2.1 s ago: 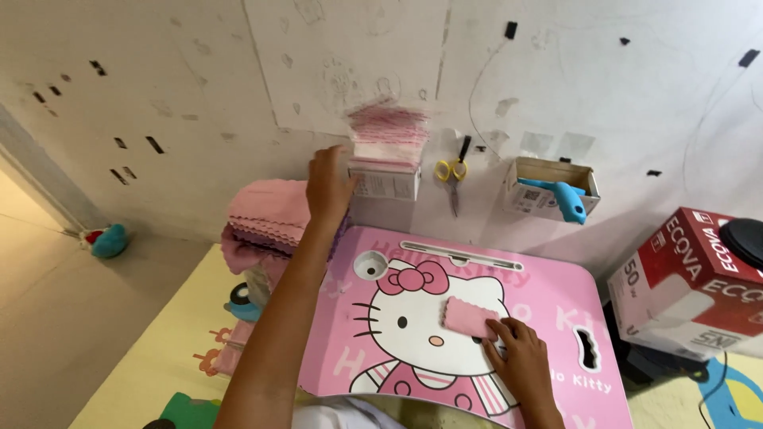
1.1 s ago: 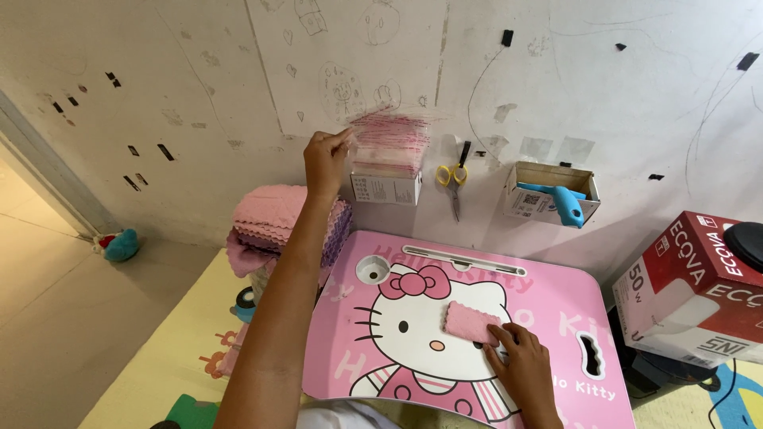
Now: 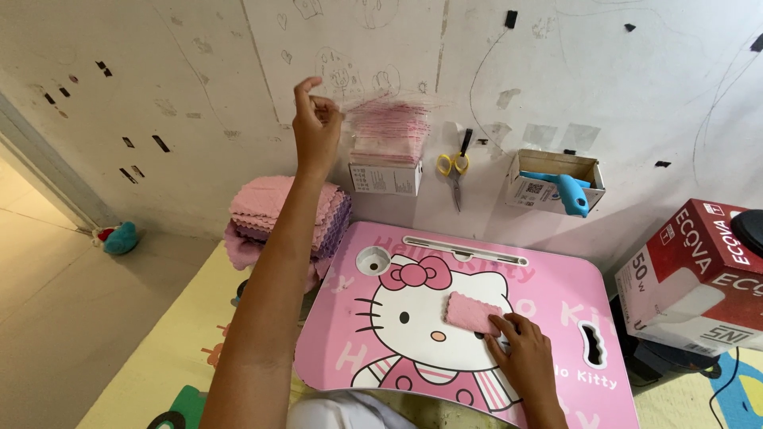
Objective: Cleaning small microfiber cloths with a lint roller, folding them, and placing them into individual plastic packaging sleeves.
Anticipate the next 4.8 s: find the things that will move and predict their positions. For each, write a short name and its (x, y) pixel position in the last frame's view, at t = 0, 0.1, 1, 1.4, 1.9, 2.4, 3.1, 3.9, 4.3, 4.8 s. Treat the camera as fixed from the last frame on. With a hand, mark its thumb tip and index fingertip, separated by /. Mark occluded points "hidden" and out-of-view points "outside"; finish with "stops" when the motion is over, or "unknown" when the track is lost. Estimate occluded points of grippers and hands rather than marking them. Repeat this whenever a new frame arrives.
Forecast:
folded pink microfiber cloth: (473, 313) (473, 313) (473, 313) (473, 313) (473, 313) (469, 316) (542, 286) (485, 296) (489, 285) (481, 306)
clear plastic sleeve: (370, 110) (369, 95) (427, 285) (464, 301) (463, 314) (461, 314) (460, 316) (460, 326) stops
left hand: (336, 110)/(320, 78) (332, 107)/(320, 69) (402, 253)/(403, 223) (439, 286)/(431, 253) (442, 308)/(443, 307) (444, 312)/(439, 309) (446, 317)/(443, 309) (448, 322)/(445, 315) (448, 326)/(448, 319) (444, 313)/(446, 303)
right hand: (487, 338)/(493, 319) (487, 339)/(494, 319) (489, 334)/(515, 304) (471, 322)/(466, 318) (477, 324)/(477, 310) (480, 331)/(482, 296) (530, 292)/(542, 284) (477, 309)/(485, 289) (481, 298)/(491, 278) (482, 320)/(483, 309)

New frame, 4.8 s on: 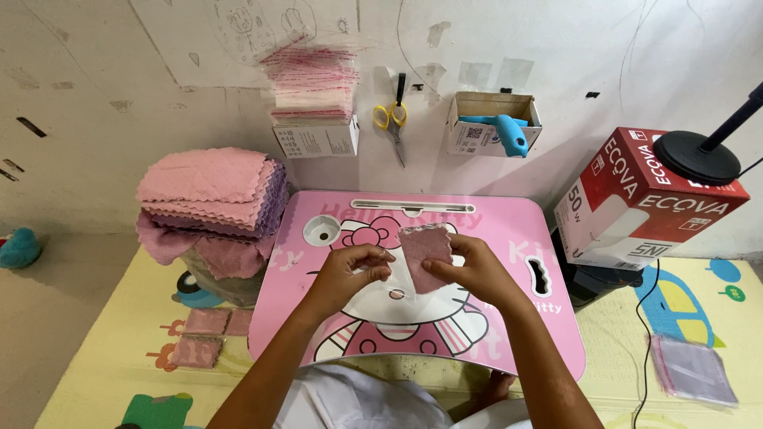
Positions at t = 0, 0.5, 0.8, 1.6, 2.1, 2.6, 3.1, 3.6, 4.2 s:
folded pink microfiber cloth: (428, 257) (426, 265) (423, 259) (426, 247) (420, 265) (421, 272) (423, 279) (420, 281) (408, 292)
left hand: (390, 272)/(391, 261) (388, 271)/(391, 256) (394, 272)/(394, 262) (398, 274)/(397, 265) (388, 263)/(389, 257) (388, 254)/(390, 256) (396, 259)/(398, 253) (395, 262)/(400, 255) (404, 260)/(407, 251)
right hand: (429, 272)/(429, 261) (422, 269)/(421, 264) (417, 270)/(418, 257) (419, 254)/(424, 251) (413, 272)/(415, 265) (416, 281)/(419, 251) (412, 276)/(413, 271) (424, 277)/(417, 273) (418, 288)/(415, 275)

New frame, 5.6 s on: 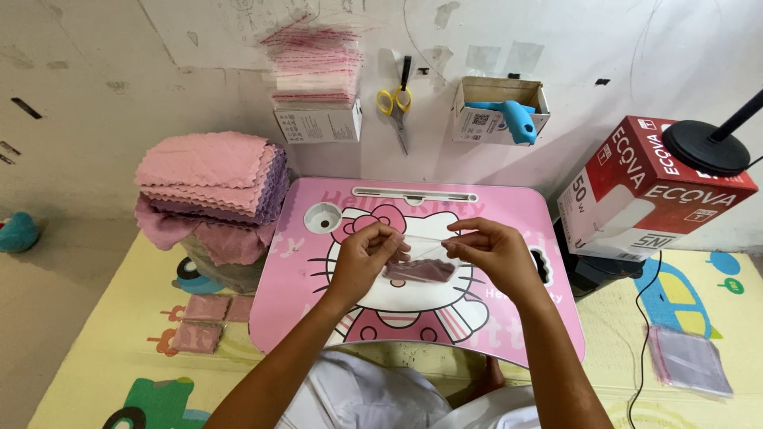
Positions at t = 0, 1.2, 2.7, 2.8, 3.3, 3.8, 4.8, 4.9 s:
folded pink microfiber cloth: (420, 271) (408, 273) (422, 275) (422, 276) (419, 276) (420, 269) (426, 245) (428, 246)
clear plastic sleeve: (420, 260) (411, 262) (422, 263) (422, 265) (420, 272) (420, 268) (426, 245) (428, 246)
left hand: (398, 239)/(403, 241) (374, 223)/(389, 222) (398, 258)/(397, 240) (396, 257)/(396, 244) (383, 253)/(387, 258) (402, 271)/(392, 231) (429, 274)/(429, 254) (423, 269)/(427, 255)
right hand: (451, 250)/(448, 226) (452, 250)/(451, 241) (453, 248)/(446, 242) (453, 249)/(446, 240) (456, 268)/(449, 268) (458, 262)/(451, 269) (445, 256)/(450, 240) (446, 254)/(451, 241)

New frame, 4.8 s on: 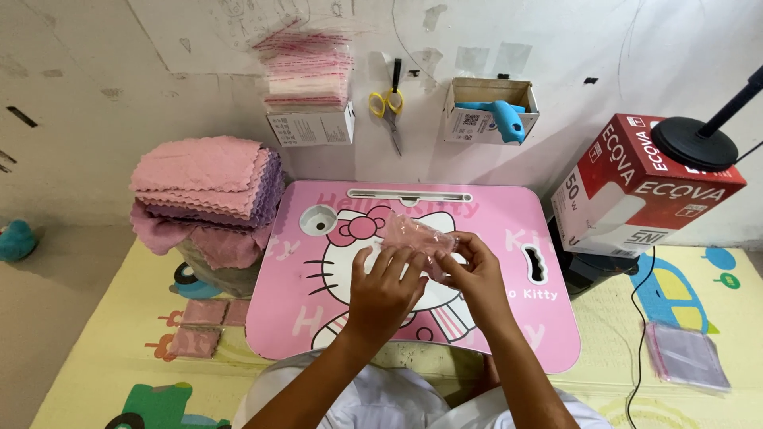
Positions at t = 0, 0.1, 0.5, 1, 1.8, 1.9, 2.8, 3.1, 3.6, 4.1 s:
folded pink microfiber cloth: (420, 244) (422, 245) (415, 246) (417, 251) (176, 338) (182, 345) (232, 340) (235, 346) stops
clear plastic sleeve: (420, 244) (422, 245) (415, 244) (417, 250) (177, 339) (183, 346) (232, 340) (235, 346) stops
left hand: (423, 273)/(423, 253) (418, 268)/(421, 255) (405, 260)/(399, 244) (403, 266)/(393, 245) (179, 354)/(168, 346) (184, 359)/(174, 354) (237, 344)/(219, 347) (230, 345)/(206, 350) (207, 243)/(193, 231) (230, 180)/(229, 180)
right hand: (439, 255)/(444, 239) (440, 253)/(445, 240) (432, 270)/(440, 234) (444, 263)/(451, 231) (429, 275)/(438, 251) (429, 275)/(438, 251) (430, 275)/(438, 255) (427, 276)/(434, 255) (427, 280)/(437, 259) (421, 281)/(432, 260)

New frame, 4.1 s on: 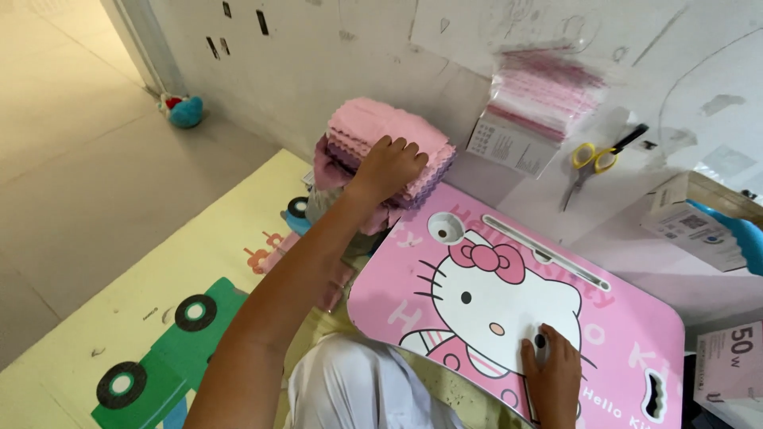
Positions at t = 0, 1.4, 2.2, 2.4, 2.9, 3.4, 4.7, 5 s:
grey and pink two-sided microfiber cloth: (387, 129) (527, 345) (507, 332) stops
blue lint roller: (737, 229) (737, 229) (737, 229) (737, 229) (737, 229) (725, 228) (558, 310) (548, 360)
left hand: (412, 161)/(411, 161) (555, 284)/(561, 285) (511, 329)/(519, 299) (505, 337)/(516, 302) (507, 338)/(516, 303) (504, 338)/(515, 303) (496, 332)/(500, 291) (497, 331)/(502, 293)
right hand: (523, 344)/(543, 330) (629, 395)/(591, 348) (626, 377)/(618, 356) (627, 373)/(619, 356) outside (719, 253)/(747, 237) (550, 340)/(560, 318) (544, 404)/(552, 378)

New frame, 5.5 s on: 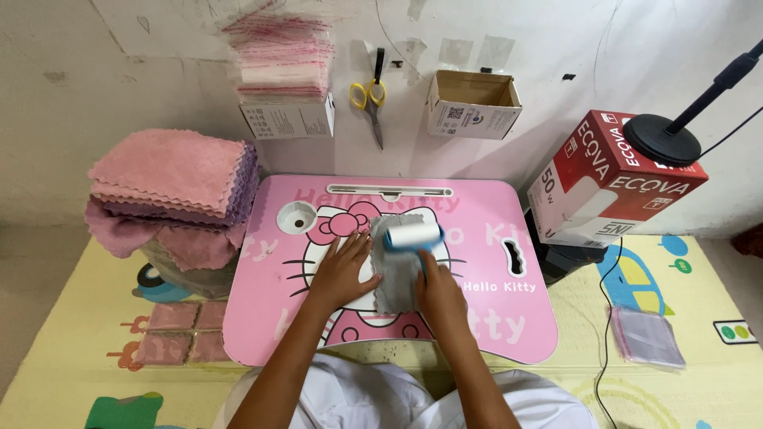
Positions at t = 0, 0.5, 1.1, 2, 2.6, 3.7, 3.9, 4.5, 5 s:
blue lint roller: (416, 243) (421, 258) (410, 250) (401, 243) (399, 242) (386, 222) (388, 224) (409, 306) (383, 229)
left hand: (380, 276)/(370, 240) (379, 274)/(368, 238) (381, 278)/(366, 239) (380, 274)/(360, 238) (359, 256)/(362, 237) (363, 256)/(354, 234) (355, 249)/(351, 233) (369, 256)/(349, 230) (339, 244)/(336, 229)
right hand: (422, 272)/(421, 251) (426, 297)/(428, 271) (426, 284)/(419, 259) (414, 276)/(409, 253) (408, 281)/(404, 252) (395, 250)/(391, 229) (396, 256)/(392, 234) (419, 359)/(416, 323) (392, 262)/(387, 238)

